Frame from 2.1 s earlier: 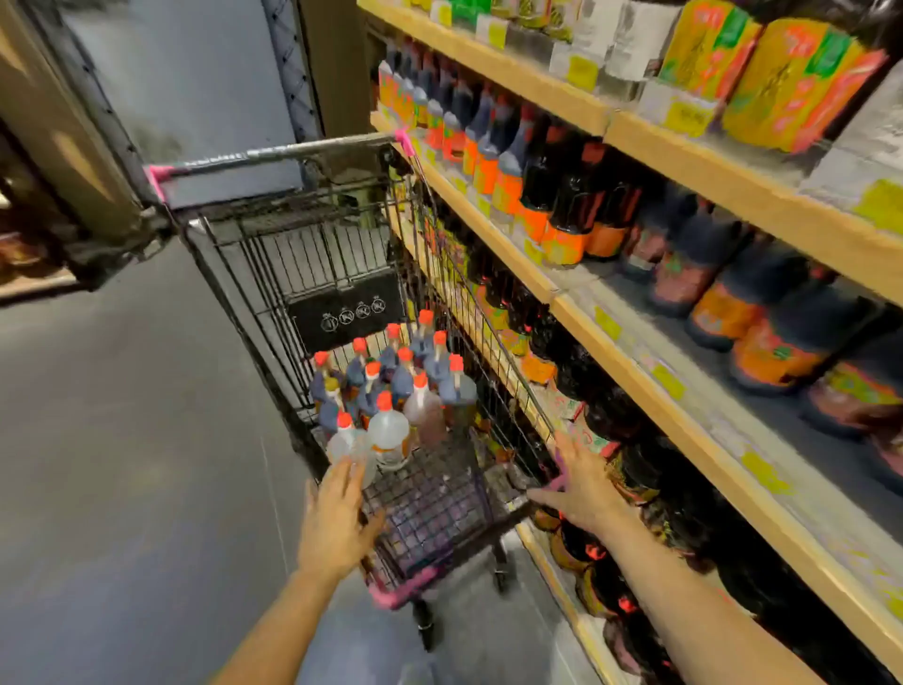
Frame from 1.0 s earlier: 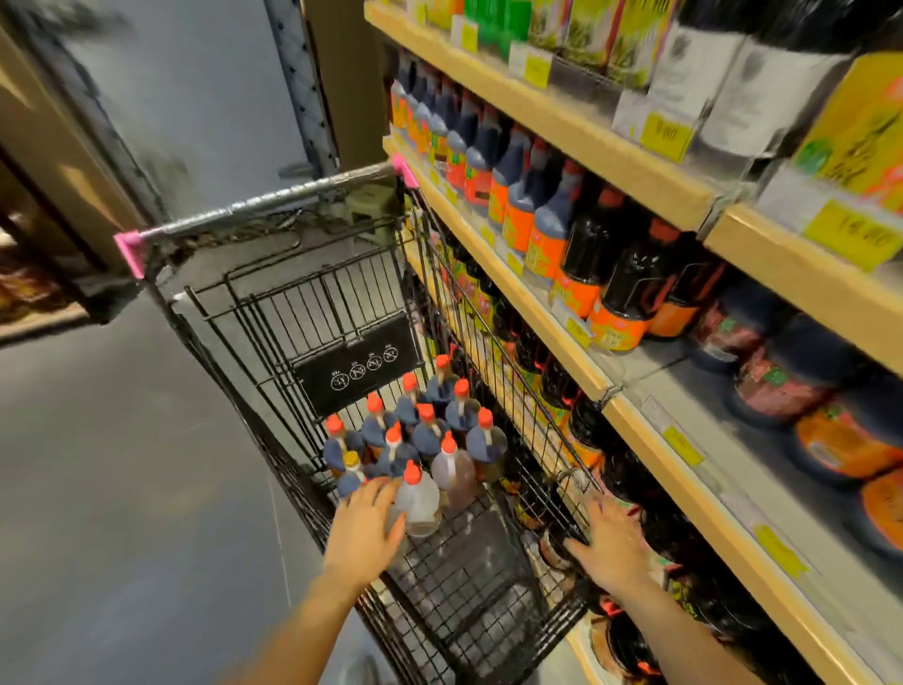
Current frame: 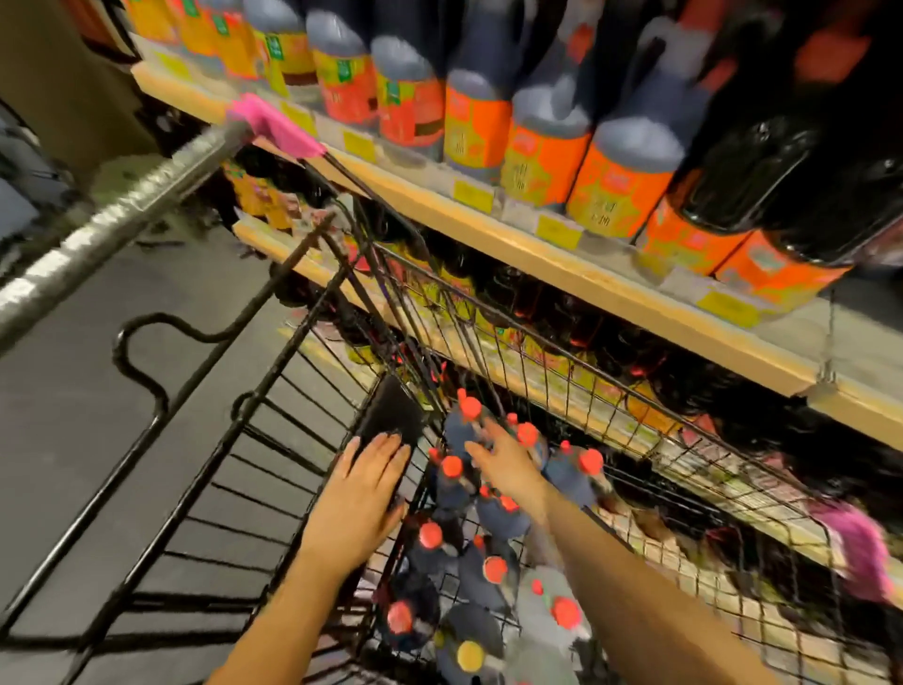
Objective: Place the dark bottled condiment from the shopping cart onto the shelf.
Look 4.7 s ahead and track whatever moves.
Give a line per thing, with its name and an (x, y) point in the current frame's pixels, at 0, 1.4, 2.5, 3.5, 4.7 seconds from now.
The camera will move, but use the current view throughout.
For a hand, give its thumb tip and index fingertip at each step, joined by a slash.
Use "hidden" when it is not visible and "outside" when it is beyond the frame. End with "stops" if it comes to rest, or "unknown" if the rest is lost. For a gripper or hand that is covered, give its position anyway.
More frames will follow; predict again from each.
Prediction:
dark soy sauce jug with maroon label: (467, 428) (590, 420) (663, 487) outside outside
dark soy sauce jug with maroon label: (451, 484) (451, 484) (461, 453) (837, 514) (697, 374)
left hand: (401, 501)/(400, 452) (598, 570)/(564, 447) (483, 431)/(472, 430) outside (761, 309)/(713, 334)
right hand: (469, 440)/(477, 423) (561, 479)/(602, 405) (667, 514)/(664, 454) outside outside

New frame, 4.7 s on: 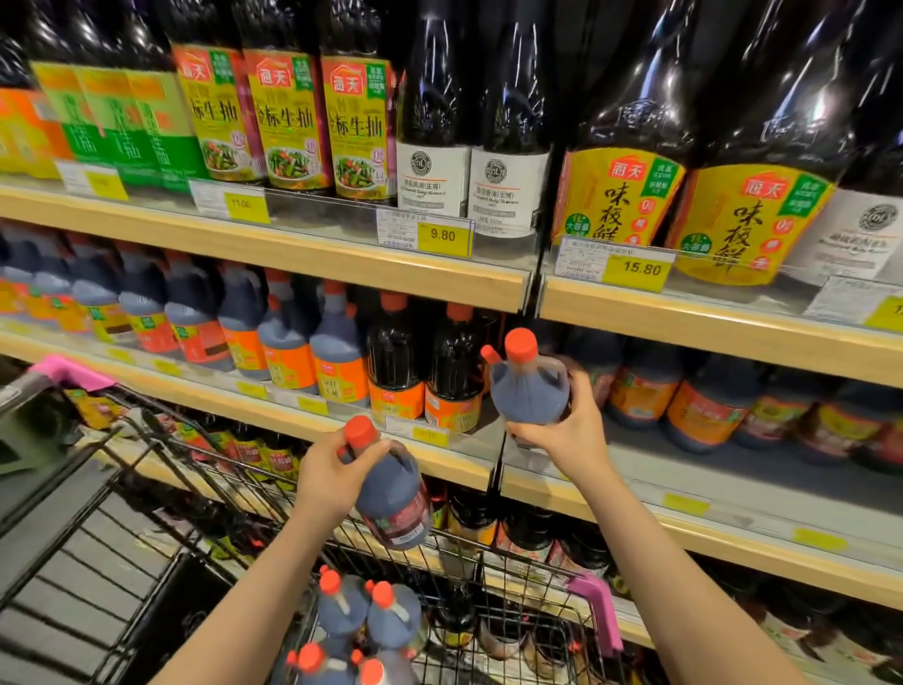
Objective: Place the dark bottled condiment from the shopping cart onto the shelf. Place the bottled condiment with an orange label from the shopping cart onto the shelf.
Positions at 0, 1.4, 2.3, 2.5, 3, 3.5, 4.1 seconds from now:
dark soy sauce jug with maroon label: (389, 489) (594, 479) (581, 403) stops
left hand: (385, 437)/(370, 459) (515, 401)/(498, 354) (529, 445)/(521, 385) (531, 447)/(521, 383) (323, 612)/(323, 538) outside outside
right hand: (506, 423)/(542, 372) (565, 519)/(605, 445) (563, 437)/(577, 413) (563, 441)/(581, 409) (502, 589)/(516, 532) outside outside

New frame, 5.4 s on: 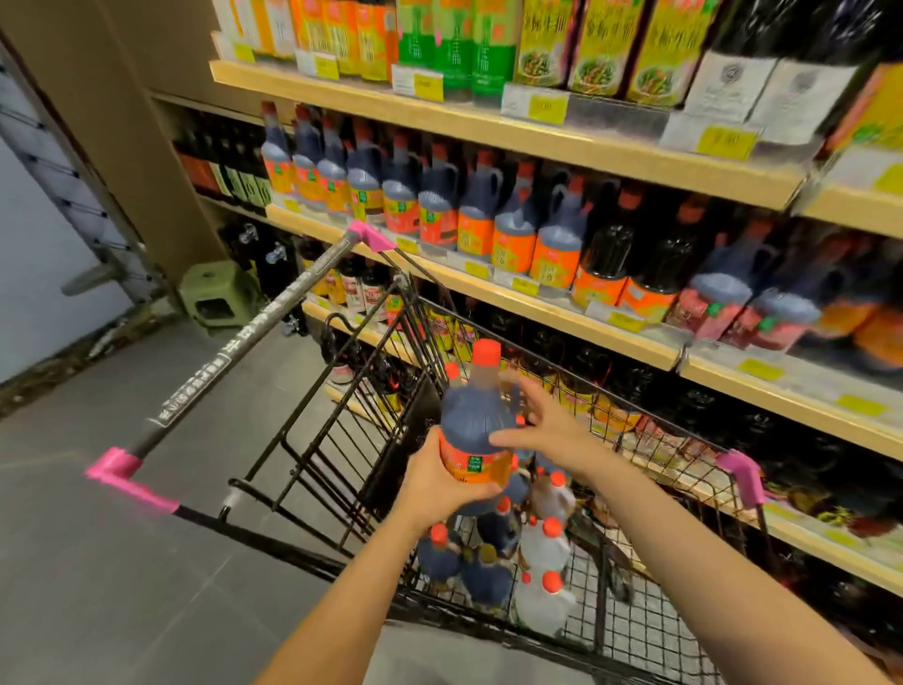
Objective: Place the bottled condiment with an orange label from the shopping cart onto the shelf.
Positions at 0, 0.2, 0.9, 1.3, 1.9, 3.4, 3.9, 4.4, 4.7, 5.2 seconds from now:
dark jug with orange label: (477, 424) (503, 425) (553, 487) (548, 471) (590, 455) outside (855, 322) (850, 329) stops
dark jug with orange label: (439, 555) (439, 555) (443, 532) (450, 515) (460, 443) (826, 423) (774, 376) (768, 396) (837, 398) outside
left hand: (499, 486)/(465, 430) (519, 493)/(489, 432) (452, 511)/(445, 512) (469, 487)/(456, 487) (474, 412)/(459, 417) (845, 367)/(829, 382) (780, 322)/(773, 338) (788, 346)/(764, 358) (867, 343)/(830, 355) outside
right hand: (486, 440)/(494, 378) (486, 470)/(501, 414) (535, 497)/(555, 465) (531, 483)/(548, 452) (571, 466)/(595, 434) outside (863, 350)/(864, 329) (857, 353)/(864, 346) (880, 450)/(878, 381) outside

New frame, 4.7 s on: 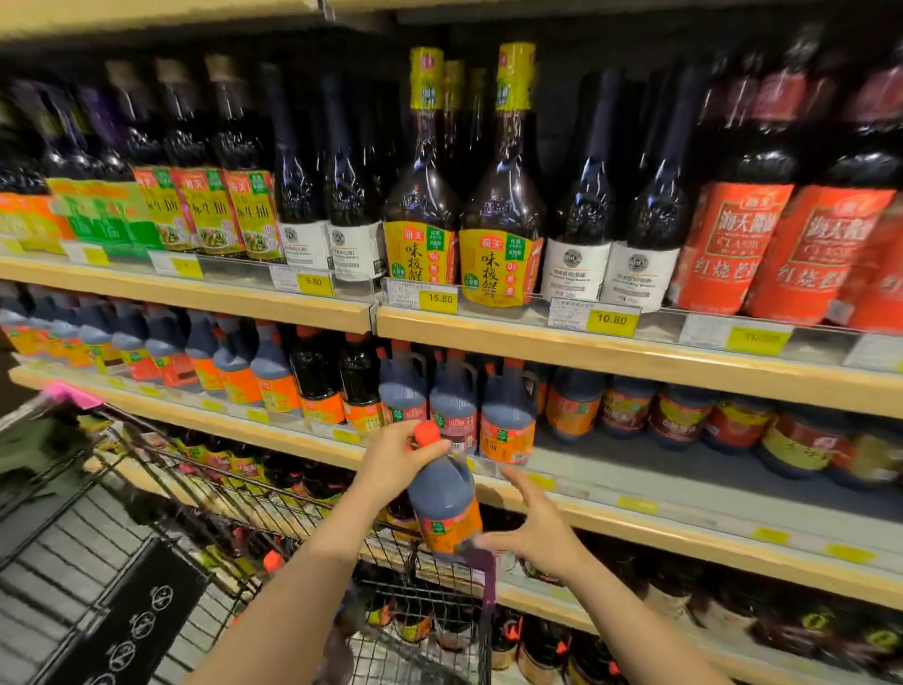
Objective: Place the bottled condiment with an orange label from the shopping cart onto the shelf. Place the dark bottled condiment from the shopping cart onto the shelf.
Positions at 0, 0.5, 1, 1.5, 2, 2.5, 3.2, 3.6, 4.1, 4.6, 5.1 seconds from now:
dark jug with orange label: (443, 494) (527, 496) (576, 427) (565, 428) stops
dark jug with yellow and brown label: (281, 584) (281, 584) (281, 584) (281, 584) (281, 584) (281, 584) (281, 584) (281, 584) (275, 581) (215, 522) (230, 486)
left hand: (447, 439)/(427, 455) (480, 412)/(495, 408) (511, 449)/(511, 402) (513, 454)/(509, 407) (490, 460)/(487, 411) (285, 632)/(283, 615) (127, 638)/(128, 616) (174, 576)/(181, 564) (211, 596)/(220, 586) (177, 567)/(209, 513) (195, 547)/(209, 495)
right hand: (469, 544)/(496, 466) (505, 529)/(540, 465) (554, 450)/(586, 421) (552, 456)/(563, 434) (554, 455)/(599, 420) (421, 632)/(422, 595) (232, 640)/(235, 618) (232, 578)/(255, 552) (266, 565)/(273, 555) (206, 484)/(208, 465) (169, 515)/(219, 451)

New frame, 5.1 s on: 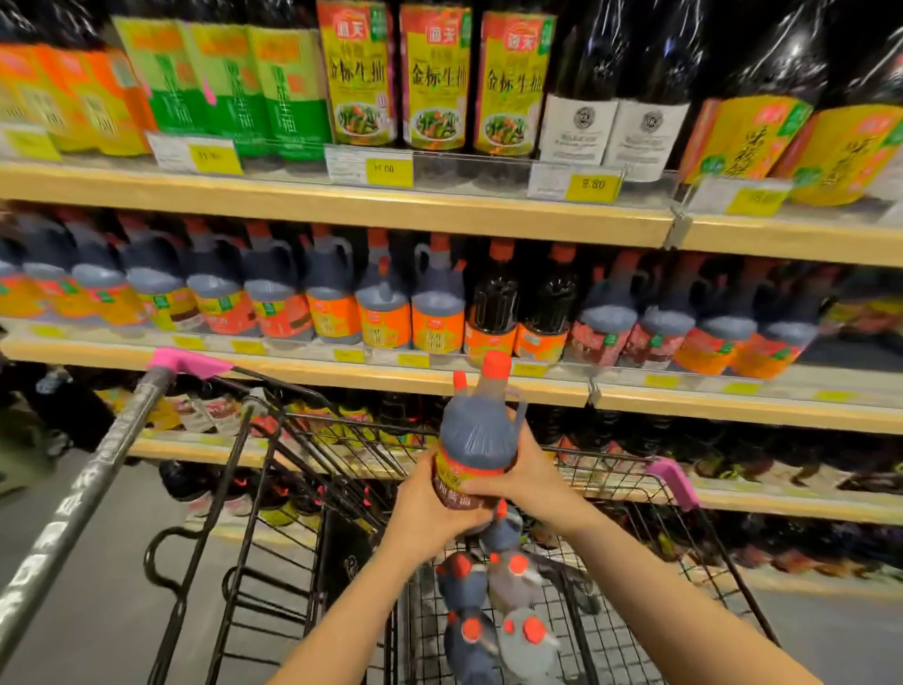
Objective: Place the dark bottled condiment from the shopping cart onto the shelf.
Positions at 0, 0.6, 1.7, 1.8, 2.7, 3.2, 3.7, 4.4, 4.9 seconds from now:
dark jug with yellow and brown label: (476, 441) (603, 526) (801, 606) (884, 645) outside outside (870, 334) (813, 331) (811, 332)
dark jug with yellow and brown label: (461, 582) (463, 578) (575, 544) (642, 574) outside outside (869, 433) (839, 444) outside
left hand: (493, 512)/(458, 455) (464, 591)/(458, 554) (592, 515)/(558, 510) (657, 540)/(625, 535) outside outside/(883, 394) (856, 399)/(866, 401) (837, 412)/(830, 411) outside
right hand: (462, 484)/(481, 404) (583, 549)/(608, 511) (798, 634)/(818, 585) outside/(898, 615) outside outside outside (857, 364)/(829, 340) outside

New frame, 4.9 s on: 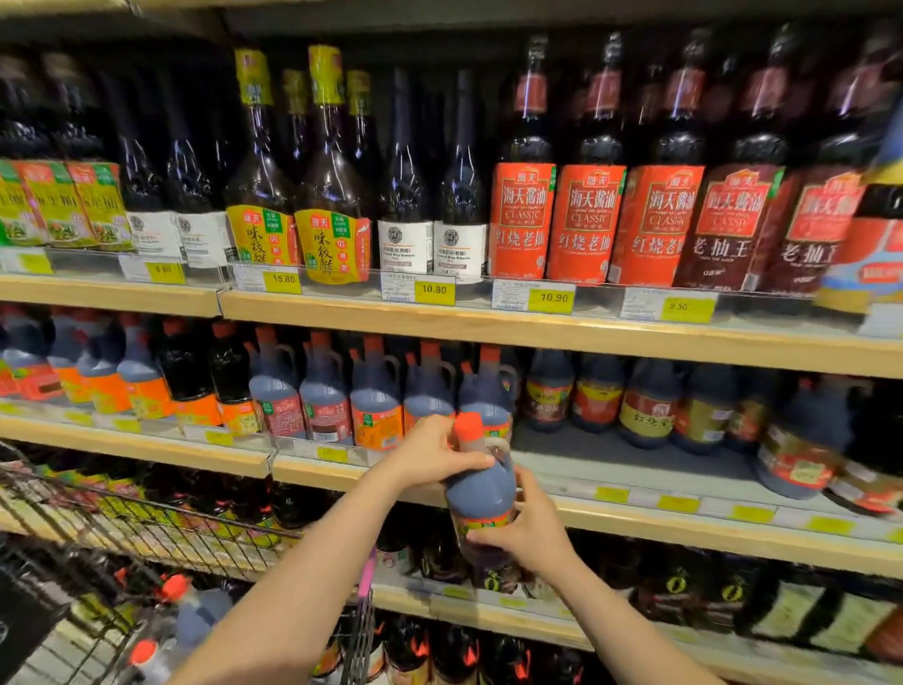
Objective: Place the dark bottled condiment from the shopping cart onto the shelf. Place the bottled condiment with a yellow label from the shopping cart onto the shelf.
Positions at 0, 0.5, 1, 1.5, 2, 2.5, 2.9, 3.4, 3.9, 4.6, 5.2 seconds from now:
dark jug with yellow and brown label: (481, 497) (557, 412) (548, 412) stops
dark jug with yellow and red label: outside outside outside outside outside outside outside outside outside (149, 623) outside
left hand: (490, 457)/(463, 461) (492, 443)/(484, 407) (486, 448)/(485, 405) (368, 509)/(368, 484) outside outside outside outside outside outside outside
right hand: (465, 533)/(493, 471) (534, 436)/(571, 419) (530, 433)/(553, 434) (481, 497)/(483, 493) (282, 677)/(279, 678) outside/(49, 673) outside/(61, 684) outside/(30, 681) outside (23, 653)/(132, 595) outside/(184, 673)

